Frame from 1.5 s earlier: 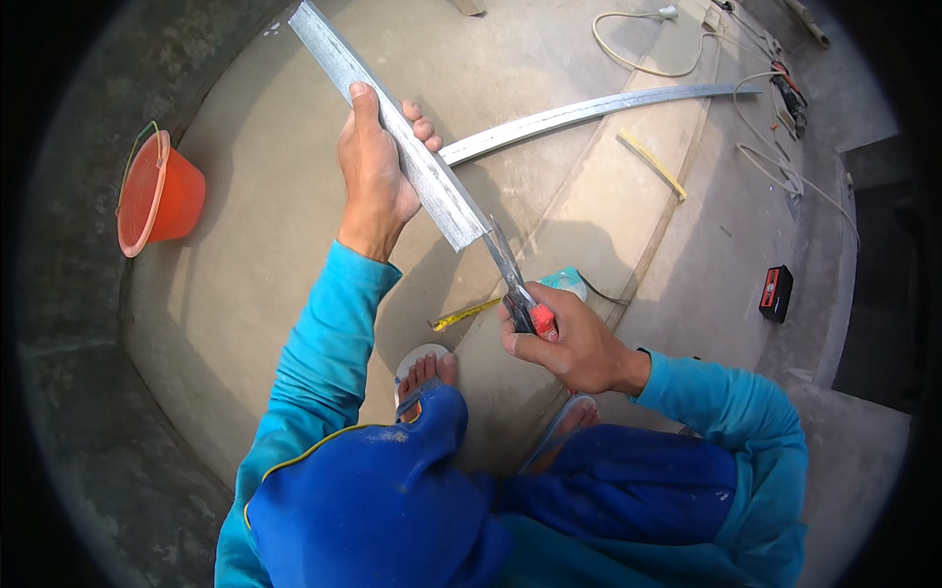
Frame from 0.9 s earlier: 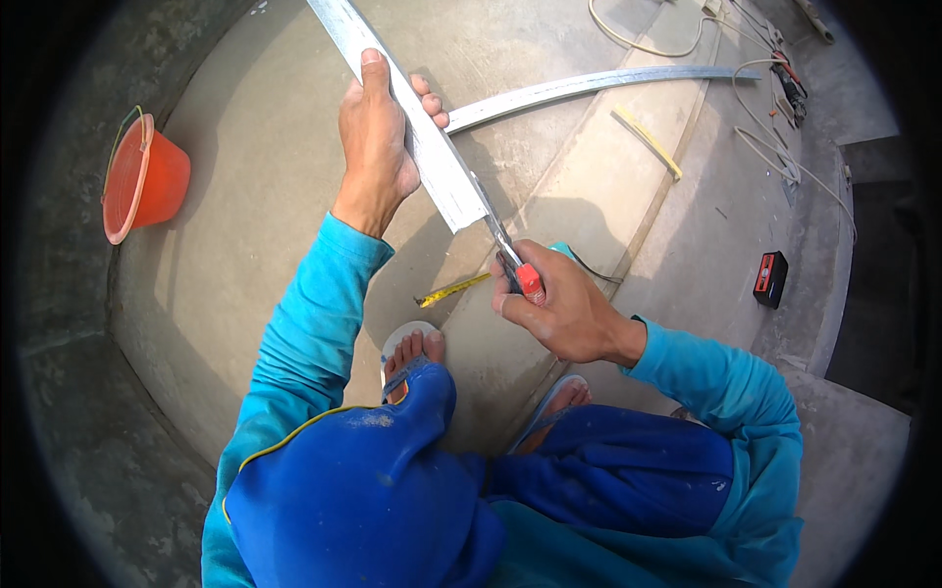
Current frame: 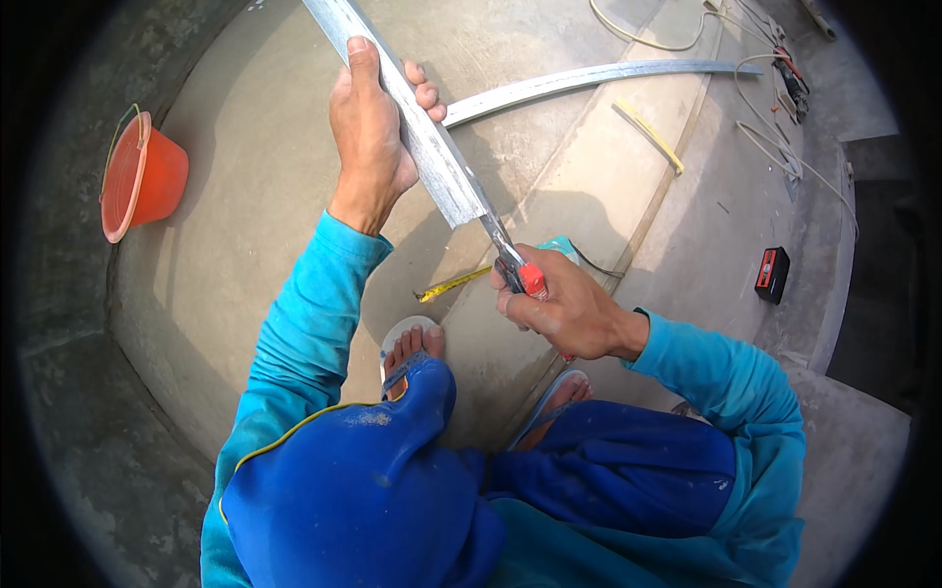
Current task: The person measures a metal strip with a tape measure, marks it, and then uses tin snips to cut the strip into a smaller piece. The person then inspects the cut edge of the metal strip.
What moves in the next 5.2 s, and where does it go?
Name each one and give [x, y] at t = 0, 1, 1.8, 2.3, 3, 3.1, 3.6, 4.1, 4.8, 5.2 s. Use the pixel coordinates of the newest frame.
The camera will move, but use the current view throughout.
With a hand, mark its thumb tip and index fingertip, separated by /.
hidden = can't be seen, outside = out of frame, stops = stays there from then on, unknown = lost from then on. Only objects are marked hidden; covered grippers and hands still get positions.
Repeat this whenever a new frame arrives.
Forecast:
short silver metal strip: [397, 91] [400, 92] [348, 101] [384, 99] [390, 93] [390, 92] [397, 90] [398, 91] [401, 79] [363, 80]
red and black handled tin snips: [506, 251] [507, 258] [498, 272] [498, 258] [499, 256] [500, 257] [502, 258] [503, 263] [505, 247] [507, 250]
left hand: [356, 41]/[386, 60] [359, 42]/[385, 61] [349, 59]/[346, 75] [394, 66]/[392, 79] [398, 56]/[397, 72] [398, 57]/[397, 73] [401, 53]/[398, 72] [401, 51]/[400, 72] [383, 42]/[409, 59] [316, 50]/[374, 52]
right hand: [503, 306]/[507, 296] [499, 309]/[502, 308] [494, 311]/[502, 287] [497, 312]/[487, 289] [491, 314]/[485, 294] [493, 314]/[484, 291] [496, 311]/[493, 301] [494, 312]/[499, 309] [501, 288]/[502, 274] [499, 307]/[496, 292]

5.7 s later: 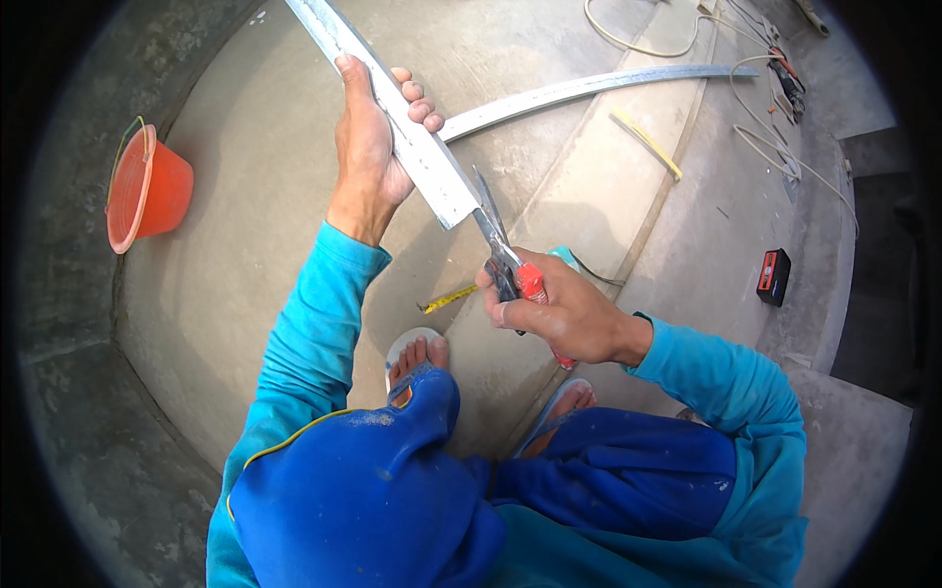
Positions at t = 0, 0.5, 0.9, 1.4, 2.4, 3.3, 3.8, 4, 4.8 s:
short silver metal strip: [386, 97] [393, 99] [395, 101] [398, 101] [391, 94] [358, 105] [393, 111] stops
left hand: [341, 61]/[401, 77] [345, 58]/[402, 80] [344, 58]/[405, 81] [342, 56]/[405, 76] [350, 55]/[410, 82] [361, 67]/[372, 87] [395, 73]/[409, 93] [400, 71]/[413, 91] [398, 67]/[403, 93]
right hand: [496, 308]/[492, 298] [509, 297]/[516, 284] [509, 305]/[512, 297] [501, 312]/[505, 307] [500, 305]/[513, 310] [496, 316]/[500, 294] [496, 312]/[496, 294] [504, 310]/[501, 288] [504, 315]/[504, 307]

